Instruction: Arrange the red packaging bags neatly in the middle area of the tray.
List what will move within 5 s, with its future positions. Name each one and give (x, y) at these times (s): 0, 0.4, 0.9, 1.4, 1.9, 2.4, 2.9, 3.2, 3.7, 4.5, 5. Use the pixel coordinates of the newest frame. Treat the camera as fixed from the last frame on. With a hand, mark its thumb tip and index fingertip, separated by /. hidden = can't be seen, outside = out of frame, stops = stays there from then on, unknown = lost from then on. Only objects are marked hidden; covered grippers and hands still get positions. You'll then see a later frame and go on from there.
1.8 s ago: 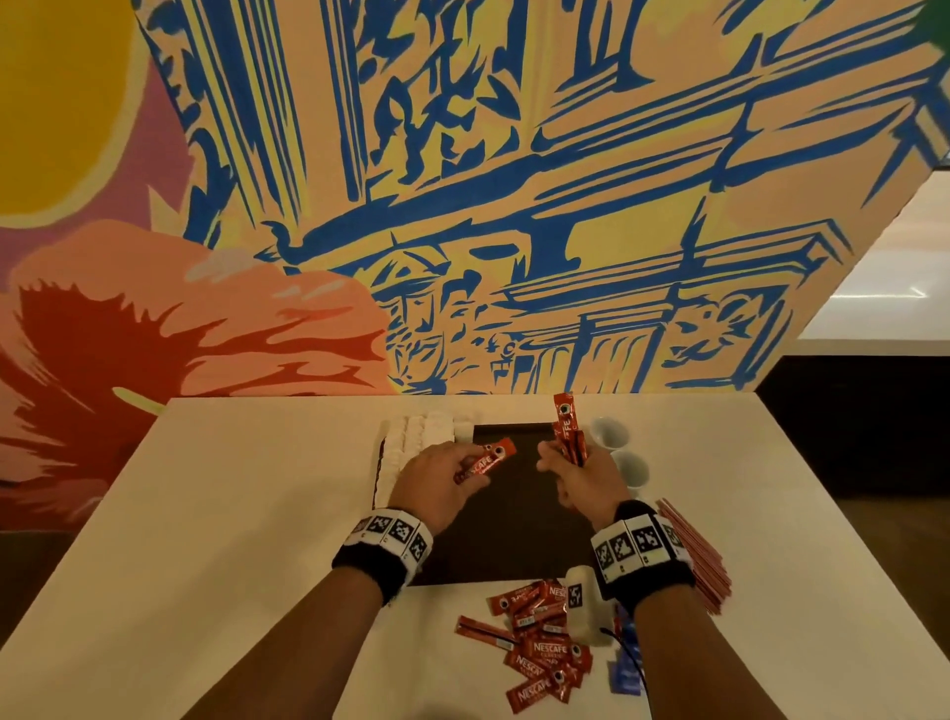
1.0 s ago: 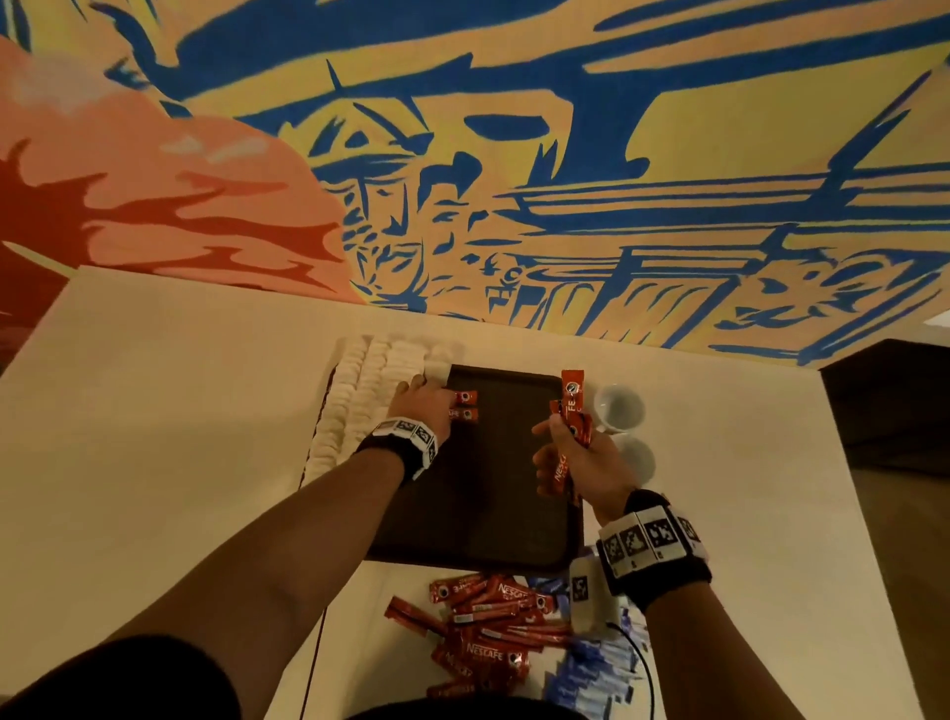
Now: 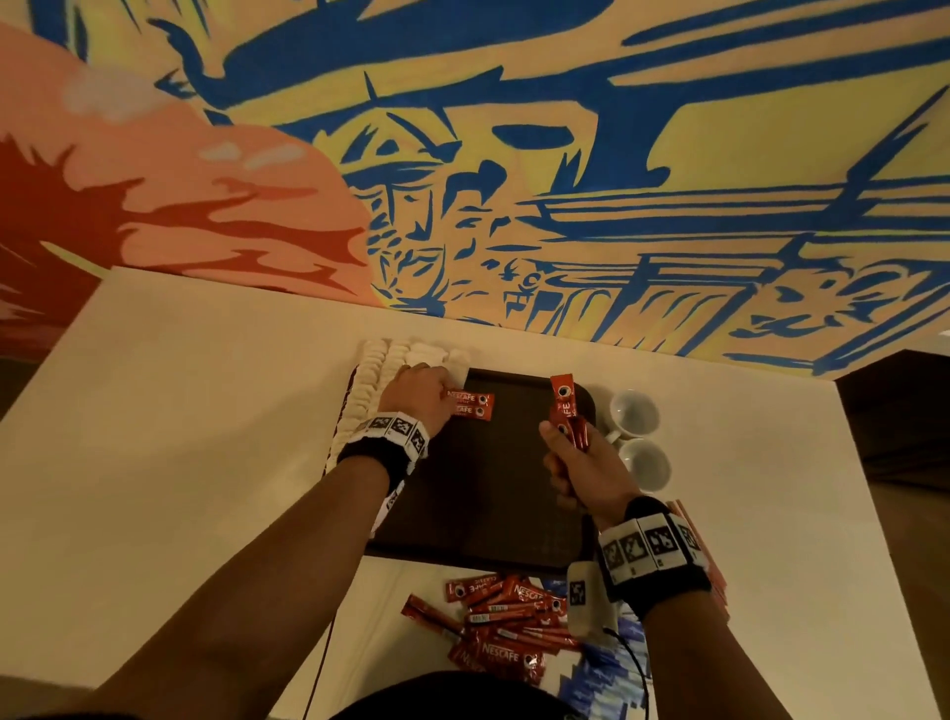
bunch of red Nescafe sachets: (567, 419) (517, 443) (489, 524) (454, 534) (517, 543) (531, 514) (581, 461) (588, 445) (592, 455) (588, 456) (544, 456)
red Nescafe sachet: hidden hidden (437, 461) (376, 552) (400, 514) (422, 492) (445, 425) (459, 441) (476, 442) (475, 425) (464, 423)
left hand: (453, 390)/(453, 382) (462, 398)/(470, 395) (396, 449)/(398, 442) (394, 532)/(402, 507) (352, 530)/(365, 519) (400, 530)/(420, 479) (432, 444)/(436, 414) (451, 443)/(449, 429) (460, 444)/(463, 423) (455, 418)/(460, 410) (452, 403)/(450, 403)
right hand: (544, 423)/(544, 438) (496, 453)/(495, 460) (449, 524)/(458, 540) (379, 556)/(405, 548) (449, 526)/(452, 533) (475, 513)/(476, 515) (550, 445)/(541, 467) (560, 436)/(556, 454) (569, 446)/(563, 467) (567, 448)/(560, 469) (526, 455)/(511, 461)

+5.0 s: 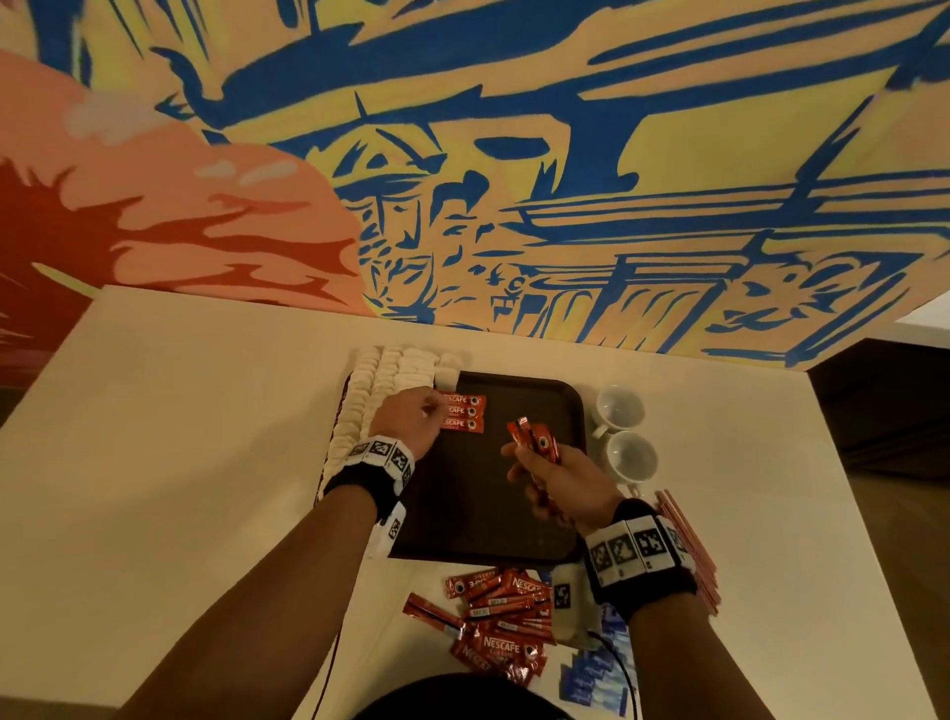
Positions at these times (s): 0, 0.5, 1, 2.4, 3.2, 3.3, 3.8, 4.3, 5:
bunch of red Nescafe sachets: (536, 445) (465, 457) (477, 421) (582, 523) (543, 486) (540, 483) (543, 469) (525, 472) (512, 455)
red Nescafe sachet: hidden (435, 441) (391, 428) (535, 529) (420, 457) (420, 447) (463, 459) (471, 456) (468, 439)
red Nescafe sachet: hidden hidden hidden hidden hidden hidden (502, 477) (484, 490) (473, 463)
left hand: (445, 402)/(444, 403) (428, 437)/(434, 429) (329, 434)/(346, 426) (520, 550)/(525, 514) (399, 458)/(419, 459) (407, 458)/(416, 458) (454, 465)/(457, 453) (454, 449)/(464, 442) (448, 437)/(460, 429)
right hand: (519, 445)/(504, 452) (430, 446)/(433, 473) (443, 402)/(425, 425) (510, 553)/(535, 556) (526, 458)/(511, 460) (522, 455)/(515, 458) (502, 478)/(517, 481) (488, 484)/(499, 482) (490, 463)/(502, 463)

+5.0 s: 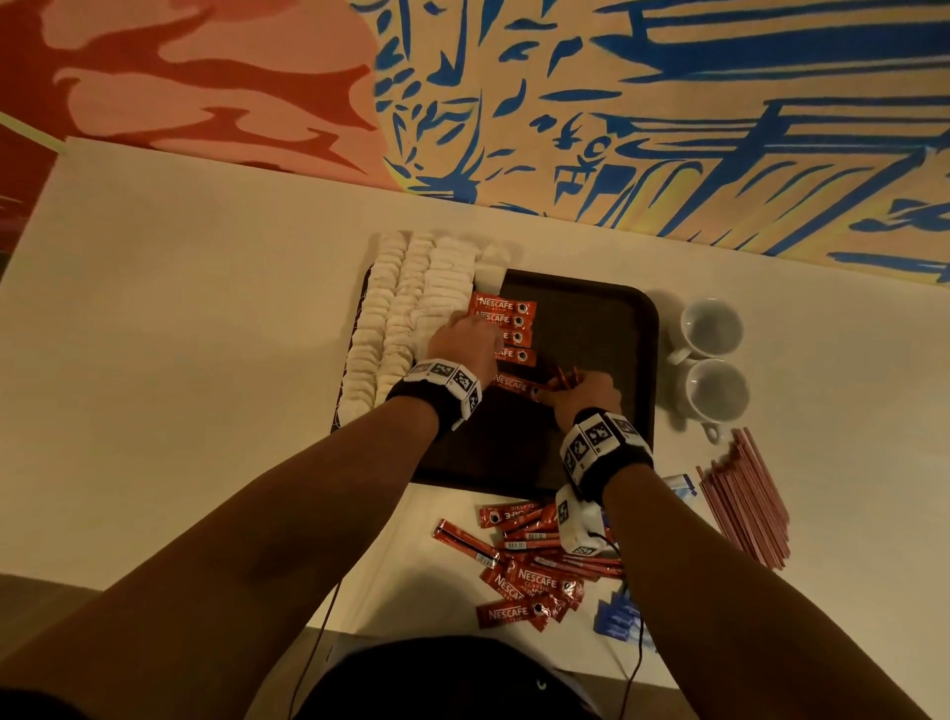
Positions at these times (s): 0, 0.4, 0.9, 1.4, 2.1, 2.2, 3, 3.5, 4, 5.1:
bunch of red Nescafe sachets: (566, 379) (550, 360) (548, 354) (561, 351) (626, 569) (648, 586) (552, 639) (445, 576) (646, 496) (706, 490)
red Nescafe sachet: (518, 386) (515, 372) (510, 364) (495, 366) stops
red Nescafe sachet: hidden hidden hidden hidden (569, 544) (574, 582) (237, 690) (258, 577) (335, 508) (549, 468)
left hand: (489, 352)/(503, 342) (494, 341)/(505, 331) (487, 362)/(497, 342) (486, 339)/(488, 331) (544, 501)/(548, 502) (537, 539)/(533, 543) (154, 553)/(191, 493) (211, 534)/(252, 493) (250, 446)/(283, 460) (499, 468)/(495, 412)
right hand: (537, 385)/(553, 388) (525, 371)/(541, 366) (524, 360)/(538, 356) (547, 348)/(529, 362) (603, 503)/(552, 554) (624, 515)/(560, 571) (343, 663)/(366, 610) (246, 560)/(288, 585) (500, 488)/(485, 450) (657, 477)/(632, 470)

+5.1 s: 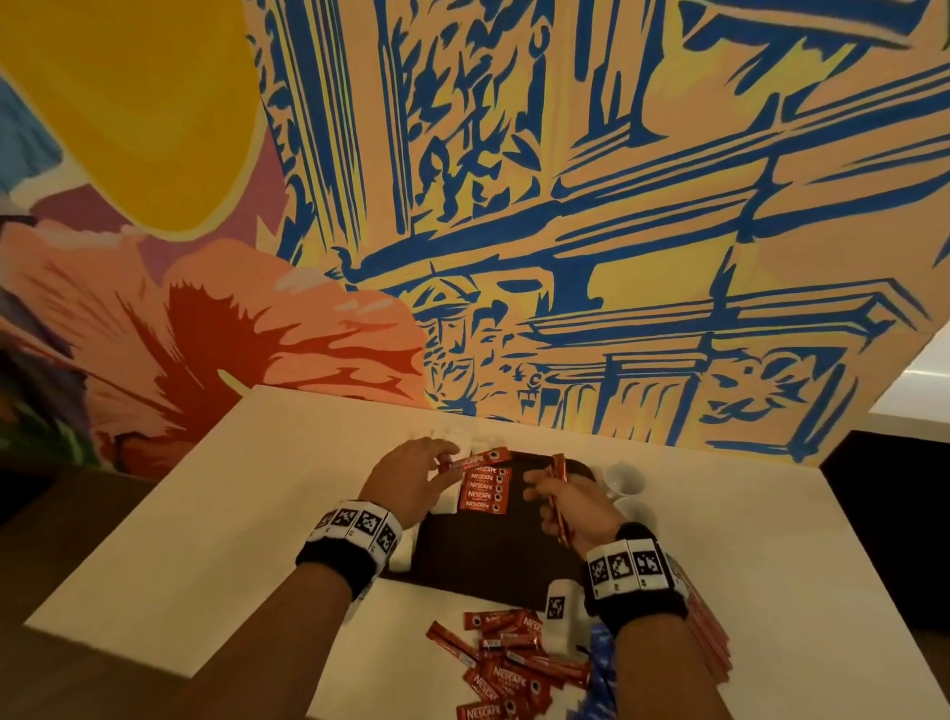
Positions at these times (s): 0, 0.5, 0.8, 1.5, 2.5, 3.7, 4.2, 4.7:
bunch of red Nescafe sachets: (561, 490) (552, 496) (546, 503) (532, 513) (533, 490) (544, 503) (525, 470) (526, 471)
red Nescafe sachet: (478, 460) (473, 542) (480, 536) (487, 523) stops
red Nescafe sachet: hidden hidden hidden hidden (522, 489) (486, 489) (486, 492) (470, 477)
left hand: (459, 469)/(459, 448) (460, 536)/(457, 536) (462, 532)/(462, 532) (471, 519)/(475, 510) (485, 467)/(488, 465) (465, 518)/(468, 499) (468, 466)/(472, 456) (453, 473)/(454, 467)
right hand: (535, 481)/(525, 482) (544, 473)/(527, 476) (541, 484)/(525, 490) (528, 493)/(512, 500) (522, 498)/(514, 494) (517, 471)/(496, 496) (489, 475)/(486, 473) (495, 477)/(494, 478)

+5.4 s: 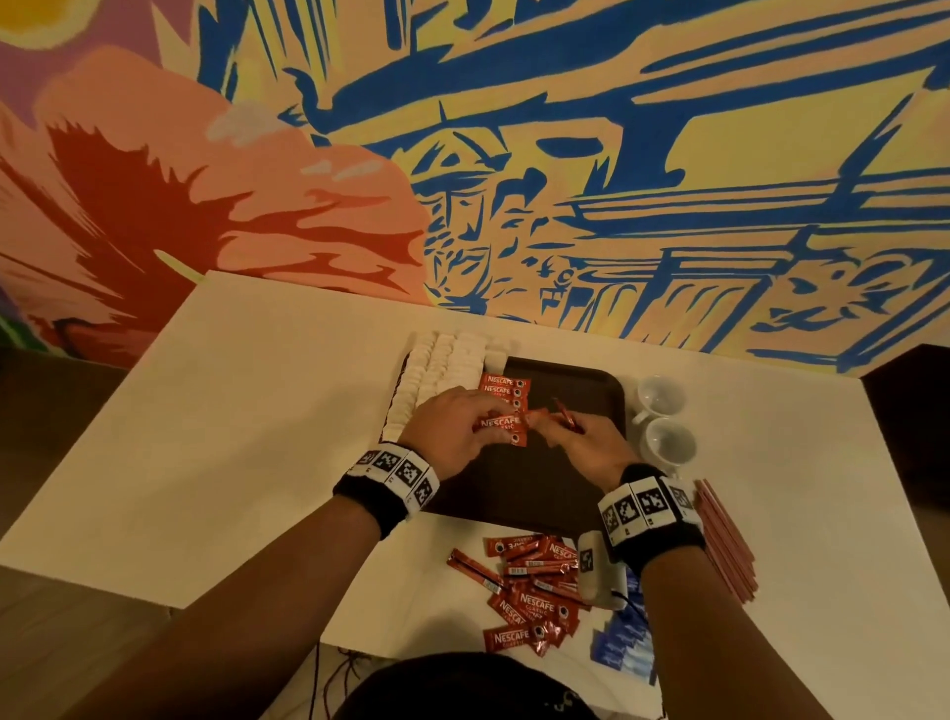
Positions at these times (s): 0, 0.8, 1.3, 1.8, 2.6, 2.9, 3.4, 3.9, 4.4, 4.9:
red Nescafe sachet: (502, 422) (506, 451) stops
red Nescafe sachet: hidden (558, 444) (551, 450) (554, 434) (576, 510) (577, 498) (498, 457) (496, 470) (500, 464) (497, 459)
handful of red Nescafe sachets: (537, 574) (537, 574) (537, 574) (537, 574) (537, 574) (537, 574) (537, 574) (525, 570) (522, 564) (523, 557)
left hand: (511, 429)/(510, 402) (493, 453)/(498, 433) (500, 443)/(502, 431) (526, 413)/(533, 414) (540, 519)/(550, 507) (565, 515)/(571, 488) (483, 462)/(479, 450) (480, 466)/(481, 455) (476, 459)/(487, 452) (488, 483)/(493, 482)
right hand: (537, 412)/(538, 433) (562, 454)/(554, 439) (555, 458)/(556, 444) (564, 441)/(572, 422) (576, 520)/(571, 519) (577, 507)/(569, 513) (534, 607)/(540, 535) (536, 622)/(537, 532) (536, 605)/(537, 552) (518, 594)/(524, 555)

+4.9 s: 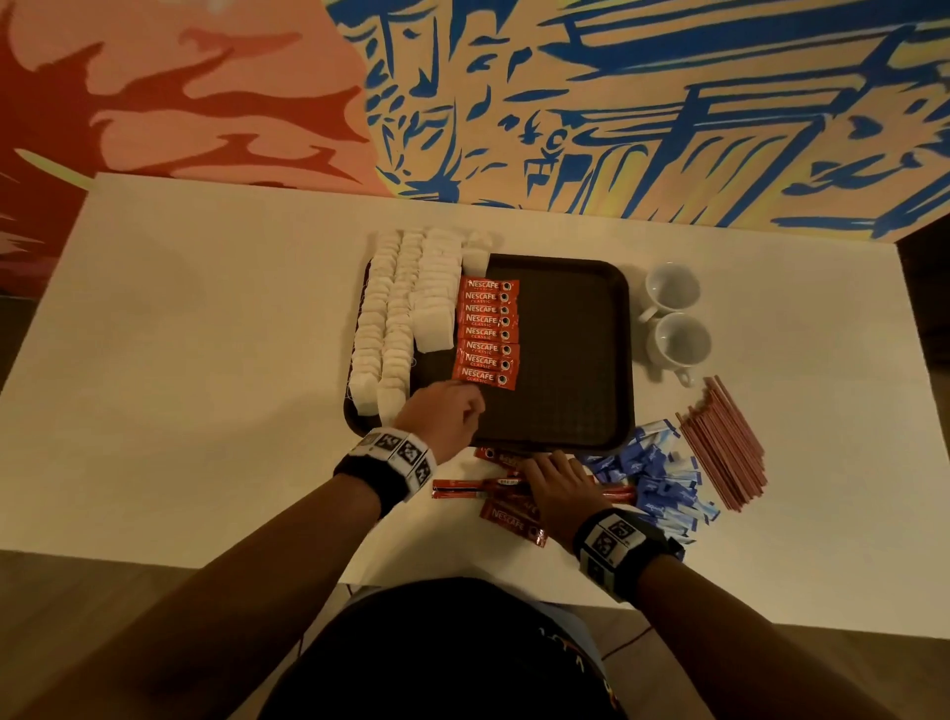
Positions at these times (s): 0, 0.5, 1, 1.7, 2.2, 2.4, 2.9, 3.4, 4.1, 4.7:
handful of red Nescafe sachets: (522, 478) (524, 461) (548, 417) (577, 427) (604, 446) (617, 427) (571, 396) (571, 356) (553, 371) (531, 376)
red Nescafe sachet: hidden hidden hidden (532, 416) (496, 423) (481, 437) (498, 420) (498, 389) (503, 399) (487, 396)
red Nescafe sachet: hidden hidden hidden (494, 400) (432, 398) (398, 408) (434, 397) (440, 368) (398, 349) (449, 404)
left hand: (478, 409)/(483, 406) (478, 486)/(478, 456) (444, 471)/(431, 473) (538, 400)/(537, 392) (485, 400)/(483, 389) (454, 419)/(451, 409) (483, 413)/(477, 409) (486, 386)/(475, 401) (400, 340)/(412, 354) (440, 406)/(445, 391)
right hand: (519, 516)/(523, 475) (522, 485)/(518, 449) (554, 448)/(548, 412) (553, 454)/(538, 407) (579, 478)/(570, 447) (590, 452)/(596, 443) (532, 428)/(540, 420) (526, 392)/(535, 386) (530, 405)/(540, 409) (500, 399)/(522, 400)

